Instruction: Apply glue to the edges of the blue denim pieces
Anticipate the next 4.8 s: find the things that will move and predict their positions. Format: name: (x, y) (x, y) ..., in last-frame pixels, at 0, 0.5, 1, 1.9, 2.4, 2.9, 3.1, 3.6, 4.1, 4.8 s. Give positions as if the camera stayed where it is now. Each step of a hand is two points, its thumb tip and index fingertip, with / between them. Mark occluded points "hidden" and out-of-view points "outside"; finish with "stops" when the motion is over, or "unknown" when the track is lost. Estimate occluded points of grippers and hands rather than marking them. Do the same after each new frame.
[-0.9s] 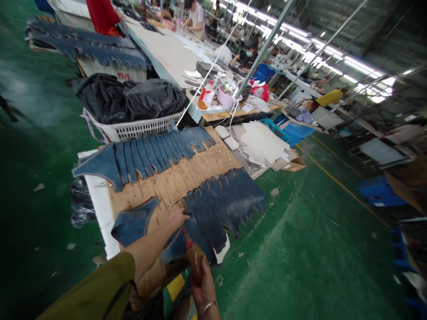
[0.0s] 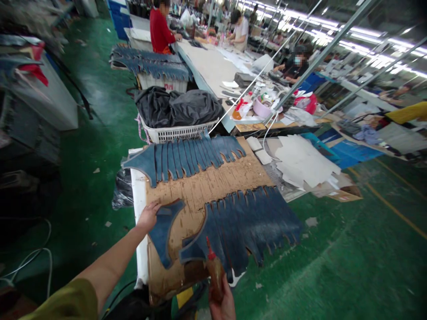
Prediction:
amber glue bottle with red nozzle: (215, 273) outside hidden hidden hidden hidden hidden hidden hidden hidden
curved blue denim piece: (162, 229) (163, 317) hidden hidden hidden hidden hidden hidden hidden hidden
left hand: (160, 216)/(164, 205) (181, 241)/(183, 245) unknown

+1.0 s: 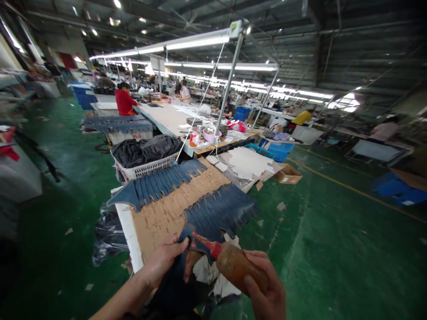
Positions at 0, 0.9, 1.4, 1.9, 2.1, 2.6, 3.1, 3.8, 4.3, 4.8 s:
amber glue bottle with red nozzle: (236, 265) (250, 295) (254, 298) (262, 303) (258, 305) (252, 301) outside (249, 284) (242, 298) (249, 294)
curved blue denim piece: (175, 280) outside outside (178, 267) (177, 262) (178, 267) (177, 267) (172, 242) (236, 242) (236, 241)
left hand: (190, 239)/(192, 246) (203, 276)/(200, 284) (200, 276)/(197, 283) (183, 269)/(193, 270) (181, 267)/(194, 265) (181, 269)/(196, 267) (177, 270)/(193, 268) (189, 228)/(192, 230) (238, 181)/(234, 184) (231, 218)/(234, 223)
right hand: (244, 272)/(245, 261) (262, 311)/(264, 299) (264, 312)/(267, 300) (277, 310)/(271, 292) (273, 313)/(267, 295) (267, 305)/(260, 288) outside/(251, 304) (267, 288)/(259, 275) (257, 290)/(240, 278) (269, 297)/(252, 269)

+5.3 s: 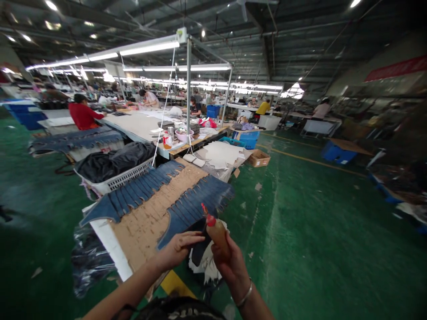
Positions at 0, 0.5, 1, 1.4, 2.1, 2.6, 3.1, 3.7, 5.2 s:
curved blue denim piece: (199, 244) (190, 236) (181, 243) (174, 253) (175, 257) (175, 261) (174, 263) (168, 230) (163, 230)
left hand: (193, 246)/(205, 240) (190, 209)/(194, 214) (182, 218)/(184, 225) (177, 222)/(180, 230) (181, 225)/(183, 231) (182, 227)/(184, 233) (180, 231)/(182, 237) (169, 222)/(175, 226) (161, 228)/(171, 226)
right hand: (224, 231)/(219, 231) (227, 231)/(222, 225) (224, 237)/(225, 229) (224, 237)/(223, 230) (219, 247)/(219, 238) (220, 252)/(220, 243) (218, 245)/(218, 235) (232, 238)/(230, 230) (225, 241)/(224, 234)

